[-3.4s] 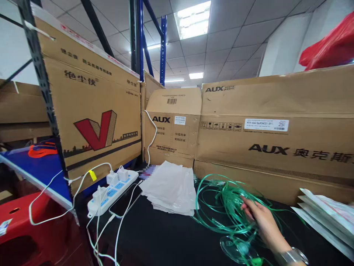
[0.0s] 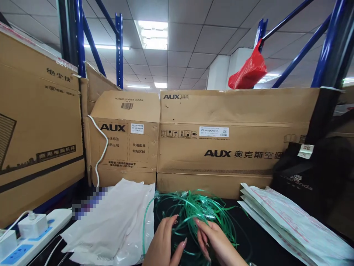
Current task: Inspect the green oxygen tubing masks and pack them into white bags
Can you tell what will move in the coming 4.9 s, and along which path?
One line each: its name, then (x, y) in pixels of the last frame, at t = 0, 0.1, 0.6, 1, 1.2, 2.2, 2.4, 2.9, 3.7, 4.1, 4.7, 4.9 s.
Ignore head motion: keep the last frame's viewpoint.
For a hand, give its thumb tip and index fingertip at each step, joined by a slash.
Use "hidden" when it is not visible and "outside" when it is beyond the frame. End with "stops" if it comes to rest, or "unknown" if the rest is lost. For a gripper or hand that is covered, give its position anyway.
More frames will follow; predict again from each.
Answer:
green oxygen mask with tubing: (180, 233) (180, 230) (193, 248) (194, 246) (197, 249) (201, 247) (200, 247) (197, 243) (189, 239) (173, 247) (184, 240) (185, 241)
left hand: (180, 239)/(179, 217) (181, 240)/(180, 216) (176, 221)/(181, 247) (164, 223)/(167, 200) (169, 230)/(174, 210) (185, 237)/(192, 251) (191, 253)/(194, 246) outside/(191, 248) (157, 210)/(185, 218) (167, 217)/(176, 214) (197, 252)/outside (175, 221)/(174, 217)
right hand: (195, 216)/(204, 240) (195, 215)/(204, 239) (213, 204)/(215, 222) (208, 210)/(209, 225) (217, 203)/(216, 217) (226, 203)/(220, 208) (224, 203)/(220, 209) (217, 204)/(213, 212) (200, 229)/(199, 234) outside (193, 234)/(191, 237) (203, 216)/(197, 212)

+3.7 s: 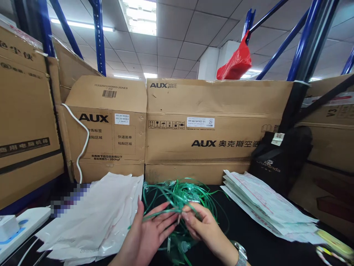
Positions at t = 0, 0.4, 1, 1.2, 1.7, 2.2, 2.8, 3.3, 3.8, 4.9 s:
green oxygen mask with tubing: (174, 222) (159, 231) (169, 224) (170, 224) (175, 230) (162, 226) (165, 224) (173, 221) (170, 219) (168, 219)
left hand: (143, 199)/(171, 203) (153, 204)/(162, 201) (181, 232)/(189, 250) (161, 207)/(161, 204) (159, 229)/outside (120, 185)/(126, 191) (132, 188)/(137, 198) (146, 194)/(154, 196) unknown
right hand: (184, 212)/(184, 216) (175, 263)/outside (178, 217)/(176, 220) (188, 200)/(183, 197) (174, 224)/(172, 198) (188, 209)/(184, 210) (187, 197)/(185, 201) (209, 187)/(207, 193) (199, 189)/(192, 189) (197, 190)/(195, 196)

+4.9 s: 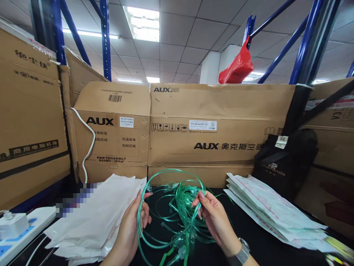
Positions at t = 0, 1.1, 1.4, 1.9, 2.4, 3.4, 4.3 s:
green oxygen mask with tubing: (171, 220) (171, 222) (172, 218) (168, 217) (174, 220) (173, 223) (160, 219)
left hand: (143, 193)/(152, 193) (146, 197)/(153, 207) (147, 196)/(153, 206) (142, 194)/(147, 197) (145, 191)/(152, 196) (156, 202)/(157, 205) (128, 189)/(130, 193)
right hand: (199, 193)/(198, 198) (196, 193)/(190, 202) (194, 196)/(188, 198) (193, 201)/(188, 193) (202, 191)/(195, 196) (197, 198)/(190, 195) (180, 256)/(171, 215)

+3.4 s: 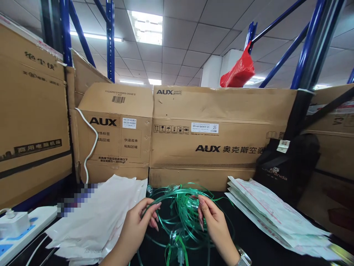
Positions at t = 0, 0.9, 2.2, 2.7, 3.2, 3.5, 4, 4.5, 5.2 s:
green oxygen mask with tubing: (174, 225) (161, 221) (166, 219) (161, 216) (174, 214) (178, 215) (179, 212) (166, 212) (184, 207)
left hand: (158, 204)/(159, 207) (130, 190)/(131, 194) (138, 194)/(140, 196) (124, 190)/(125, 197) (143, 192)/(149, 200) (152, 197)/(155, 198) (157, 203)/(158, 207) (137, 193)/(140, 203) (156, 203)/(159, 195)
right hand: (199, 200)/(192, 198) (182, 260)/(173, 218) (194, 202)/(191, 212) (191, 209)/(189, 211) (210, 193)/(206, 188) (213, 194)/(213, 193) (211, 194)/(209, 191) (194, 202)/(193, 206) (212, 204)/(212, 206)

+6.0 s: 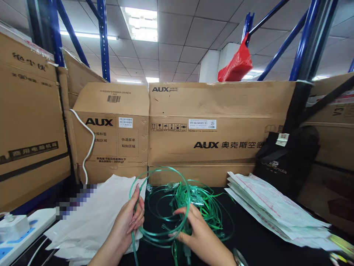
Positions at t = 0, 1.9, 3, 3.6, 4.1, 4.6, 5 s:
green oxygen mask with tubing: (163, 213) (175, 224) (190, 233) (189, 221) (170, 228) (162, 228) (158, 219)
left hand: (136, 187)/(143, 208) (158, 258)/outside unknown
right hand: (174, 235)/(175, 217) (230, 179)/(235, 179) (217, 185)/(223, 177) (210, 192)/(218, 179) (180, 244)/(170, 238) outside/(149, 250) (181, 236)/(178, 236)

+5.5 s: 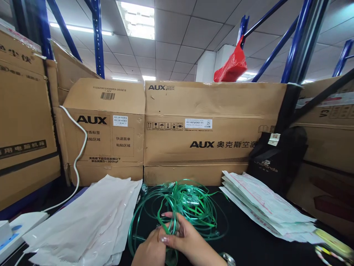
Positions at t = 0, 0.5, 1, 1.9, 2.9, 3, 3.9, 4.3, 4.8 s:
green oxygen mask with tubing: (158, 225) (166, 219) (178, 222) (175, 221) (168, 218) (168, 219) (167, 221) (163, 223) (165, 220)
left hand: (164, 257)/(168, 228) (169, 239)/(174, 221) unknown
right hand: (164, 244)/(164, 216) (180, 212)/(177, 211) (185, 207)/(183, 205) (187, 212)/(186, 210) (187, 206)/(185, 200) (184, 207)/(182, 207) (182, 207)/(180, 205) (176, 216)/(179, 216) (190, 210)/(186, 199)

